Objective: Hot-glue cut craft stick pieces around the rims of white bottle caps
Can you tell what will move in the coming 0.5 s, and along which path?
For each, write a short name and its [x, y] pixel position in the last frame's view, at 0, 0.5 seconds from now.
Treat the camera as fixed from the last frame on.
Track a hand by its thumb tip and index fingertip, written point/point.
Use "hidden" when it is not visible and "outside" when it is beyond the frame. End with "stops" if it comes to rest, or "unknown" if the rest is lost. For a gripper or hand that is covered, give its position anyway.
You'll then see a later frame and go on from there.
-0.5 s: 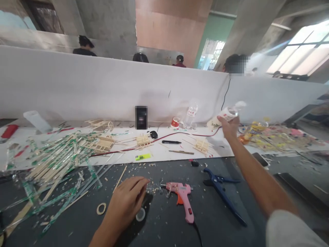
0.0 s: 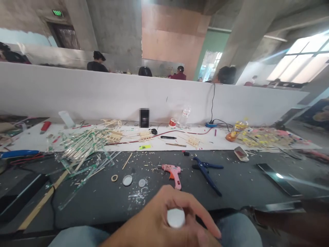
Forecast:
white-labelled drink bottle: [176, 235] [180, 243]
left hand: [206, 234]/[216, 228] [179, 231]/[196, 216]

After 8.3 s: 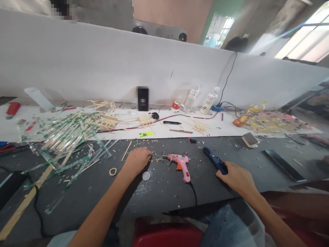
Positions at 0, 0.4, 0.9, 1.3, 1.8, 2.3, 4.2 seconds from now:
pink hot glue gun: [181, 163] [181, 163] [181, 163] [181, 163] [181, 162] [183, 163] [186, 182]
left hand: [153, 158]/[153, 152] [151, 158]/[150, 152] [143, 166]/[143, 160] [148, 178]/[146, 171] [148, 178]/[148, 175] [152, 177]/[150, 169] [150, 170]/[153, 166]
right hand: [219, 169]/[222, 164] [214, 165]/[219, 155] [159, 176]/[156, 175] [154, 173]/[153, 172] [179, 166]/[186, 167] [182, 166]/[186, 169] [180, 182]/[181, 194]

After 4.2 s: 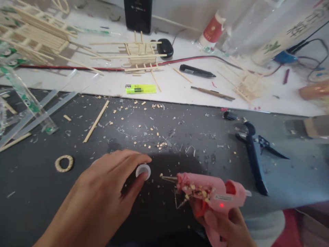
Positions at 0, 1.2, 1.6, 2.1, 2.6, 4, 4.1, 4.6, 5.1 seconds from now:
pink hot glue gun: [212, 196] hidden [242, 186] [234, 182] [232, 181] [226, 179] stops
left hand: [144, 170]/[151, 163] [104, 140]/[112, 137] [108, 132]/[110, 133] [105, 136]/[120, 138] [13, 105]/[40, 109] [122, 114]/[117, 116] [127, 101]/[123, 100] [114, 81]/[111, 86] [93, 102]/[86, 103]

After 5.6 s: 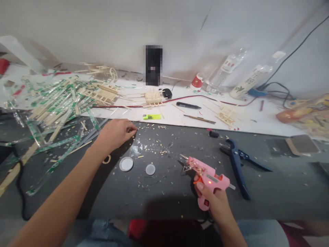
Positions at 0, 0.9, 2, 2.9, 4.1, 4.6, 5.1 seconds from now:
pink hot glue gun: [209, 179] [201, 197] [202, 200] [200, 197] [185, 164] stops
small white bottle cap: [150, 169] [150, 169] [150, 169] [150, 169] [150, 169] [153, 185] [153, 185]
tiny cut craft stick piece: [136, 130] [157, 175] [158, 174] [157, 173] [138, 179] [143, 183] [145, 183]
left hand: [138, 130]/[136, 128] [155, 176]/[156, 174] [156, 177]/[158, 172] [154, 175]/[156, 170] [136, 179]/[135, 178] [139, 184]/[143, 183] [141, 185]/[144, 184]
right hand: [197, 180]/[196, 180] [189, 201]/[189, 205] [187, 205]/[192, 211] [187, 201]/[188, 206] [152, 181]/[157, 169] [154, 193]/[151, 179] [154, 192]/[151, 178]

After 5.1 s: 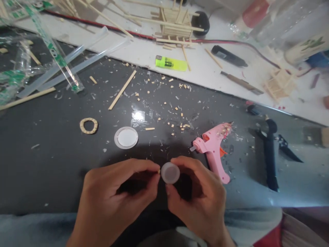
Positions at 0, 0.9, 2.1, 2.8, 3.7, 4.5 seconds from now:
pink hot glue gun: [212, 145] [212, 145] [212, 145] [212, 144] [263, 201] [252, 199]
small white bottle cap: [170, 173] [169, 173] [187, 195] [221, 196] [187, 183] [189, 187]
tiny cut craft stick piece: [159, 172] [160, 171] [178, 189] hidden [187, 178] [190, 181]
left hand: [151, 173]/[160, 175] [153, 173]/[163, 174] [188, 206]/[187, 195] [235, 219]/[224, 197] [194, 190]/[191, 176] [191, 185]/[188, 180]
right hand: [170, 181]/[169, 164] [169, 180]/[167, 164] [177, 202]/[199, 206] [229, 158]/[231, 149] [254, 217]/[228, 201] [234, 203]/[221, 202]

